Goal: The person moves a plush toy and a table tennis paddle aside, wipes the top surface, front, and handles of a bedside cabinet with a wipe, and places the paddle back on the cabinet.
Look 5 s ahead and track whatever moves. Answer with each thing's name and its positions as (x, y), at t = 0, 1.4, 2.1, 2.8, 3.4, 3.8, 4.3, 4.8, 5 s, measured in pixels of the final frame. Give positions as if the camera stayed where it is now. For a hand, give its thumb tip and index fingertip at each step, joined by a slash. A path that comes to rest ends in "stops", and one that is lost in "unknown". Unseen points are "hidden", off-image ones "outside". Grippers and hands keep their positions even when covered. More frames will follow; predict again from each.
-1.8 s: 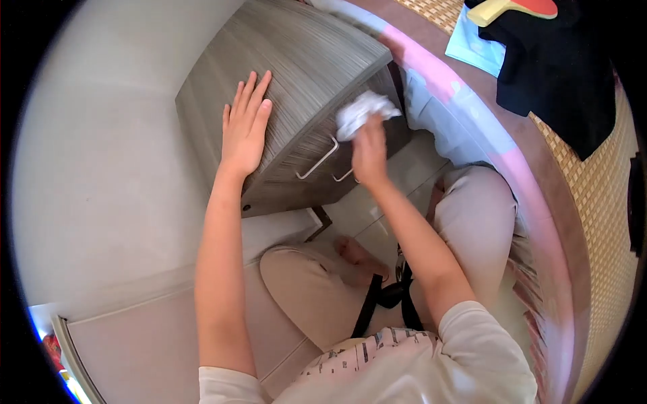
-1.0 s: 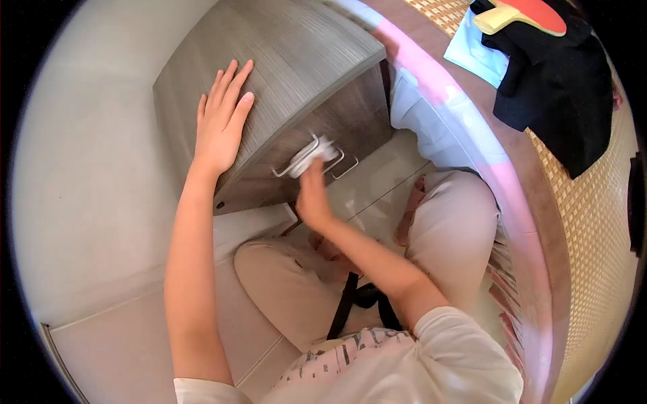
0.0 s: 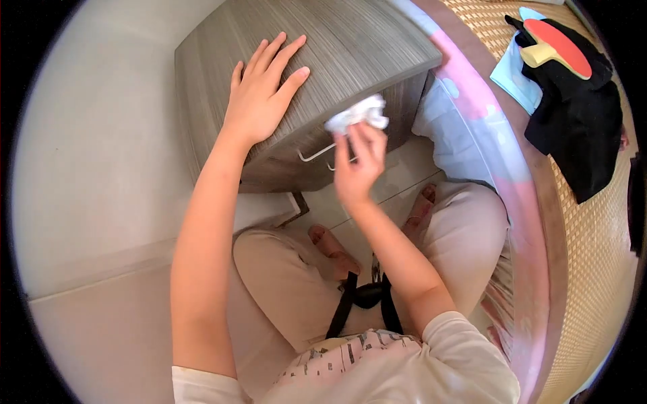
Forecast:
crumpled white wipe: (359, 113) (346, 133) (287, 170) (309, 154) (364, 124) (349, 140) (309, 161) (369, 130) (372, 125)
right hand: (342, 133)/(352, 121) (351, 142)/(352, 127) (301, 179)/(294, 171) (326, 161)/(317, 153) (367, 123)/(371, 117) (353, 130)/(355, 126) (314, 155)/(316, 148) (381, 111)/(375, 108) (376, 113)/(375, 110)

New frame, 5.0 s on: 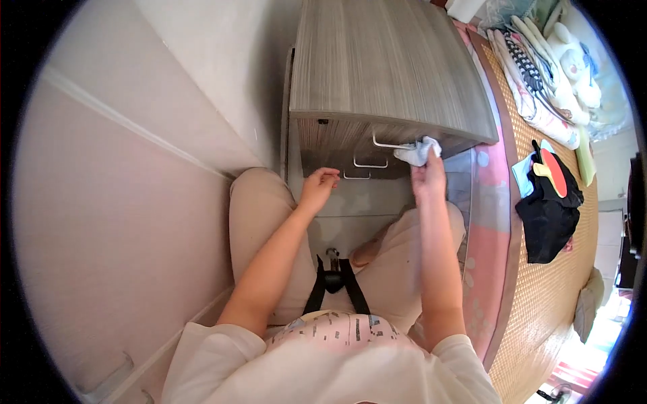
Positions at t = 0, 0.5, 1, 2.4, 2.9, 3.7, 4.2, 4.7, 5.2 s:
crumpled white wipe: (419, 151) (391, 170) (355, 168) (361, 169) (358, 167) (384, 171) (382, 172) (371, 170) (386, 169)
left hand: (332, 175)/(337, 171) (342, 181)/(347, 178) (340, 176)/(338, 170) (349, 176)/(348, 169) (349, 177)/(349, 175) (345, 181)/(346, 178) (348, 181)/(349, 179) (340, 181)/(341, 179) (344, 185)/(345, 182)
right hand: (429, 145)/(426, 143) (391, 172)/(396, 165) (361, 175)/(355, 167) (361, 164)/(358, 162) (355, 164)/(355, 162) (384, 164)/(386, 163) (376, 167)/(379, 167) (367, 164)/(369, 164) (382, 164)/(384, 165)

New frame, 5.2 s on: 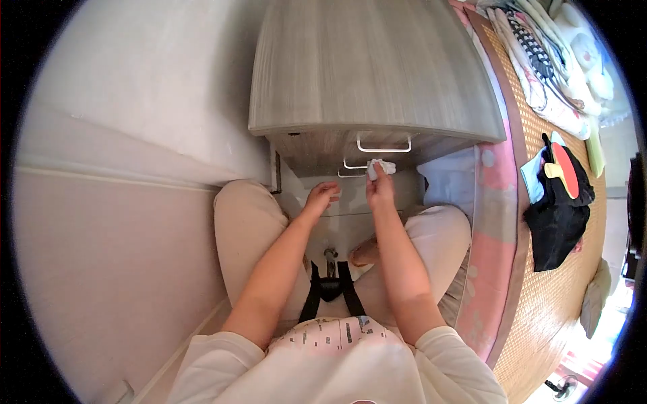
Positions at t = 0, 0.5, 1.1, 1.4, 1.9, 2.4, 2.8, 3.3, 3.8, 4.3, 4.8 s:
crumpled white wipe: (380, 168) (374, 185) (366, 175) (369, 176) (365, 175) (376, 175) (343, 178) (346, 178) (436, 154) (455, 145) (465, 144)
left hand: (336, 188)/(337, 183) (331, 182)/(333, 175) (362, 174)/(375, 162) (365, 172)/(375, 163) (366, 170)/(375, 164) (367, 170)/(375, 164) (367, 170)/(376, 164) (368, 170)/(377, 164) (384, 189)/(399, 171) (311, 138)/(266, 112) (288, 169)/(260, 132)
right hand: (376, 162)/(379, 163) (367, 182)/(370, 185) (361, 172)/(366, 177) (368, 174)/(368, 178) (360, 172)/(363, 177) (369, 173)/(370, 177) (342, 172)/(342, 179) (344, 177)/(345, 183) (422, 156)/(434, 151) (448, 143)/(468, 144) (456, 137)/(469, 140)

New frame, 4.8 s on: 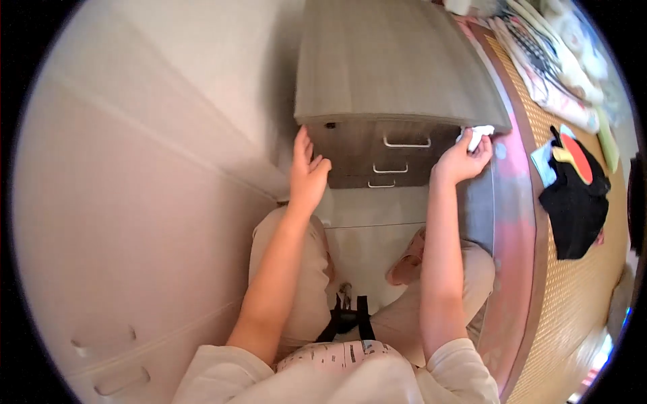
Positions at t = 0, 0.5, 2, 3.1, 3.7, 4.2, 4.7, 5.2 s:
crumpled white wipe: (476, 135) (356, 151) (455, 160) (425, 150) (395, 138) (451, 160) (447, 164) (427, 179)
left hand: (326, 157)/(303, 127) (309, 150)/(307, 127) (303, 130)/(299, 138) (299, 130)/(302, 133) (300, 130)/(301, 133) (301, 127)/(307, 130) (339, 137)/(299, 141) (338, 149)/(294, 139)
right hand: (467, 129)/(480, 132) (355, 165)/(347, 154) (442, 158)/(456, 160) (416, 156)/(426, 153) (393, 151)/(395, 144) (444, 164)/(456, 159) (437, 167)/(446, 165) (422, 179)/(430, 178)

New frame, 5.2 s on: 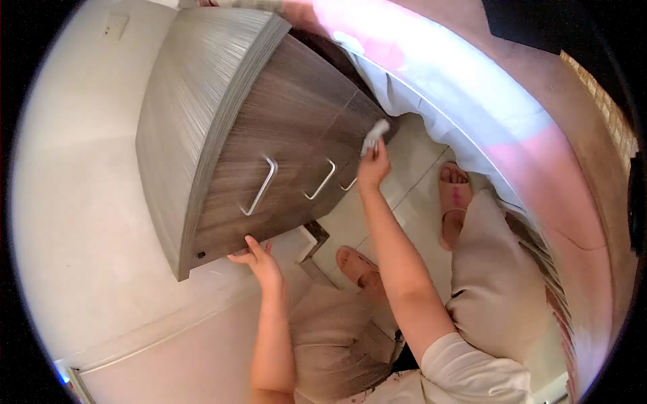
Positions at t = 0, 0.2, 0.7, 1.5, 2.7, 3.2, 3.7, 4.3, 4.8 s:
crumpled white wipe: (375, 135) (346, 131) (327, 142) (317, 163) (309, 218) (309, 218) (316, 194) (346, 168) (363, 137)
left hand: (248, 235)/(226, 253) (248, 236)/(228, 242) (301, 213)/(304, 204) (313, 227)/(303, 211) (280, 270)/(279, 259) (287, 267)/(283, 257) (285, 264)/(285, 254) (286, 266)/(290, 255) (275, 266)/(281, 256)
right hand: (369, 142)/(377, 131) (344, 146)/(350, 132) (328, 158)/(335, 140) (313, 173)/(320, 168) (308, 223)/(311, 217) (308, 215)/(320, 203) (311, 203)/(320, 190) (337, 177)/(349, 162) (354, 138)/(370, 127)

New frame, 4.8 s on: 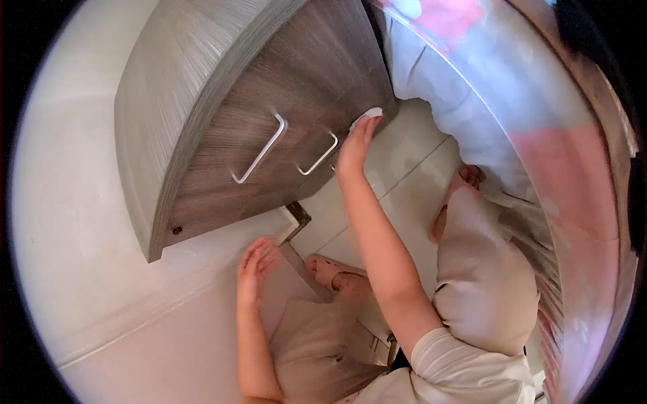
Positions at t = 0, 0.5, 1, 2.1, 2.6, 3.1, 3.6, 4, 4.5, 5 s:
crumpled white wipe: (369, 115) (384, 121) (388, 126) (356, 138) (366, 147) (333, 168) (306, 192) (322, 193) (332, 181) (355, 159)
left hand: (257, 249)/(263, 239) (313, 246)/(318, 235) (315, 247)/(318, 237) (312, 217)/(295, 187) (330, 230)/(322, 205) (343, 232)/(343, 213) (359, 246)/(360, 229) (341, 241)/(342, 225) (348, 243)/(347, 225) (352, 241)/(355, 223)
right hand: (361, 115)/(377, 107) (378, 118)/(384, 114) (383, 126)/(386, 121) (354, 145)/(364, 134) (356, 151)/(361, 145) (331, 171)/(340, 160) (302, 199)/(312, 186) (319, 192)/(319, 187) (333, 177)/(340, 168) (350, 157)/(358, 148)

